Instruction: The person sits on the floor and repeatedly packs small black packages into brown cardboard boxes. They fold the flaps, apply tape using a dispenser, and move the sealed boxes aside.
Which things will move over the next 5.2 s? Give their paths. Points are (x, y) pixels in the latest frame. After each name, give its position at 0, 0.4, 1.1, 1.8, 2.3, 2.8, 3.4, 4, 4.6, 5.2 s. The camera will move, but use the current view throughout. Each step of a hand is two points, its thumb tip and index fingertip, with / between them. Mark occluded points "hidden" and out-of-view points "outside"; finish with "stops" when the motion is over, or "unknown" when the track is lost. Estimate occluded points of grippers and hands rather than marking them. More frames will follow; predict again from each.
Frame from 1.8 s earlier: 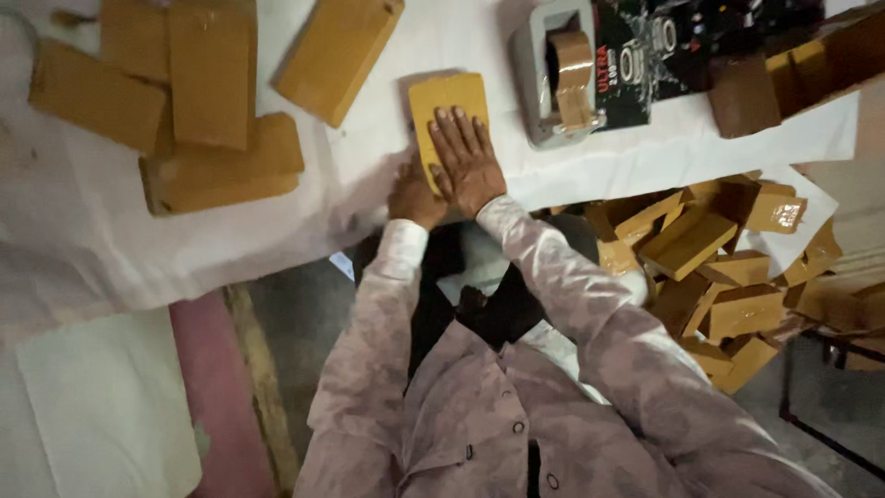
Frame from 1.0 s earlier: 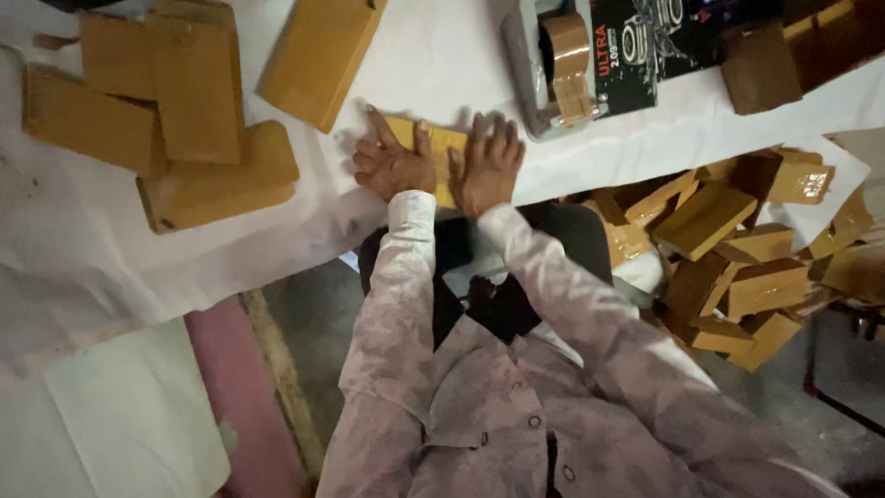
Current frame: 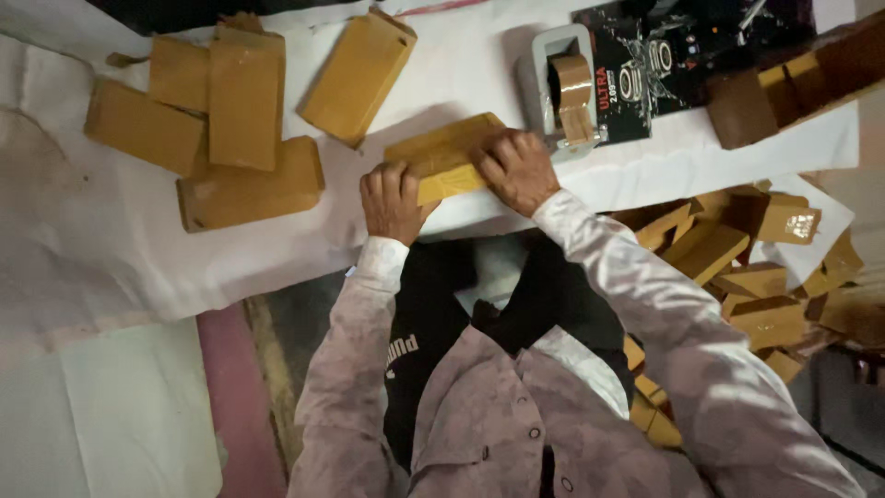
yellow-brown cardboard box: (445, 160) (439, 169) (442, 133) (441, 140) (582, 198) (806, 247) (776, 178) stops
brown cardboard box: hidden hidden hidden hidden hidden hidden hidden hidden (811, 204) (442, 104)
left hand: (443, 200)/(416, 165) (446, 217)/(417, 139) (449, 191)/(419, 112) (469, 185)/(413, 121) (442, 202)/(417, 153) (436, 210)/(414, 162) (432, 210)/(407, 160) (437, 207)/(414, 159) (441, 201)/(416, 151) (423, 187)/(406, 159)
right hand: (491, 174)/(478, 151) (454, 214)/(439, 140) (473, 135)/(489, 94) (477, 123)/(503, 106) (629, 222)/(627, 211) (814, 259)/(797, 266) (607, 233)/(614, 228) (590, 246)/(596, 236) (721, 203)/(733, 193) (498, 165)/(497, 158)

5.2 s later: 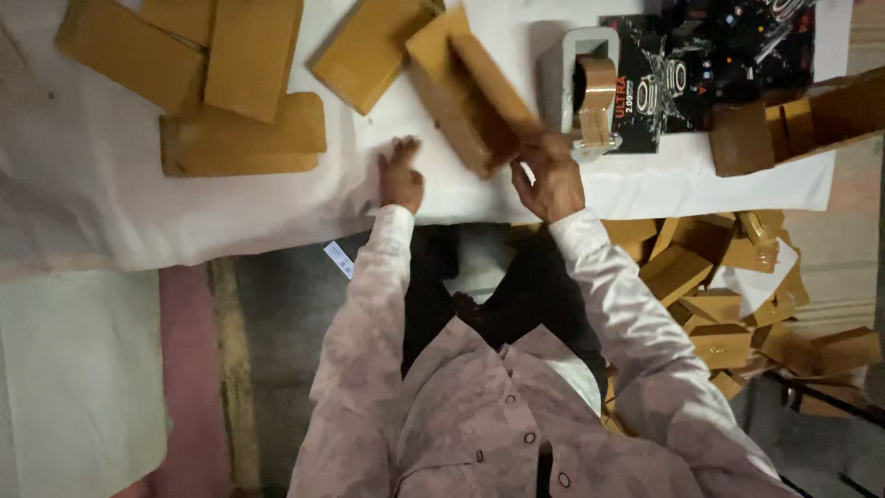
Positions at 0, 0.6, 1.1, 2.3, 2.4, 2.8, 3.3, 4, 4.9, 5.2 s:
brown cardboard box: (473, 94) (457, 122) (462, 128) (462, 135) (463, 137) (459, 136) (467, 133) (458, 139) (473, 141) (479, 140)
black ULTRA package: (635, 94) (635, 94) (636, 103) (467, 139) (466, 140) (459, 139) (467, 141) (462, 133) (470, 134) hidden
left hand: (428, 176)/(415, 144) (418, 131)/(383, 92) (443, 130)/(432, 96) (446, 162)/(420, 104) (443, 158)/(416, 104) (439, 144)/(424, 113) (462, 167)/(414, 133) (470, 175)/(433, 82) (466, 171)/(438, 95) (485, 185)/(495, 108)
right hand: (520, 166)/(520, 159) (633, 114)/(643, 107) (622, 134)/(643, 131) (495, 124)/(520, 138) (496, 129)/(523, 134) (478, 141)/(487, 131) (500, 170)/(528, 147) (487, 200)/(495, 136) (487, 170)/(496, 146) (538, 145)/(545, 126)

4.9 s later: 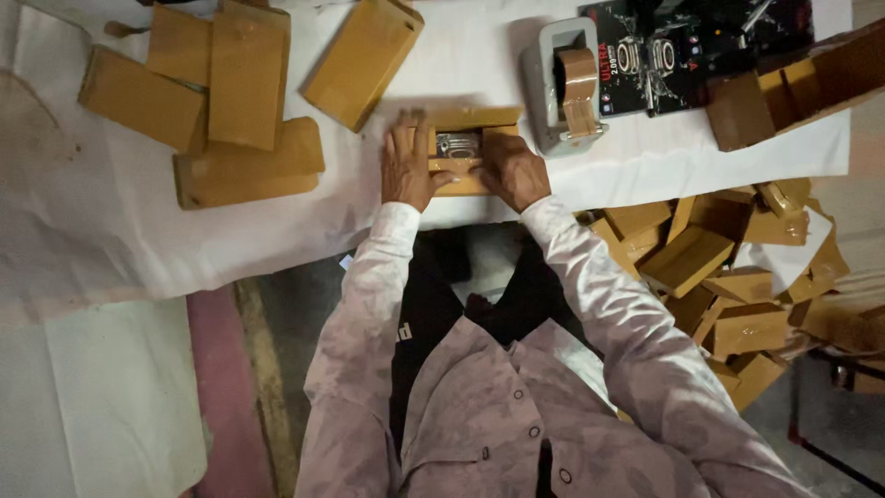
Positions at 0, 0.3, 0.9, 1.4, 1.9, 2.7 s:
brown cardboard box: (462, 151) (468, 149) (469, 135) (472, 129) stops
strip of brown tape: hidden hidden (572, 105) (579, 108) (575, 134) (537, 167)
left hand: (456, 180)/(422, 110) (478, 192)/(478, 117) (522, 182)/(504, 108) (553, 155)/(509, 84) (553, 152)/(507, 83) (515, 171)/(471, 87)
right hand: (479, 177)/(486, 154) (526, 148)/(532, 129) (574, 112)/(584, 122) (583, 112)/(592, 119) (577, 160)/(573, 164) (538, 183)/(540, 180)

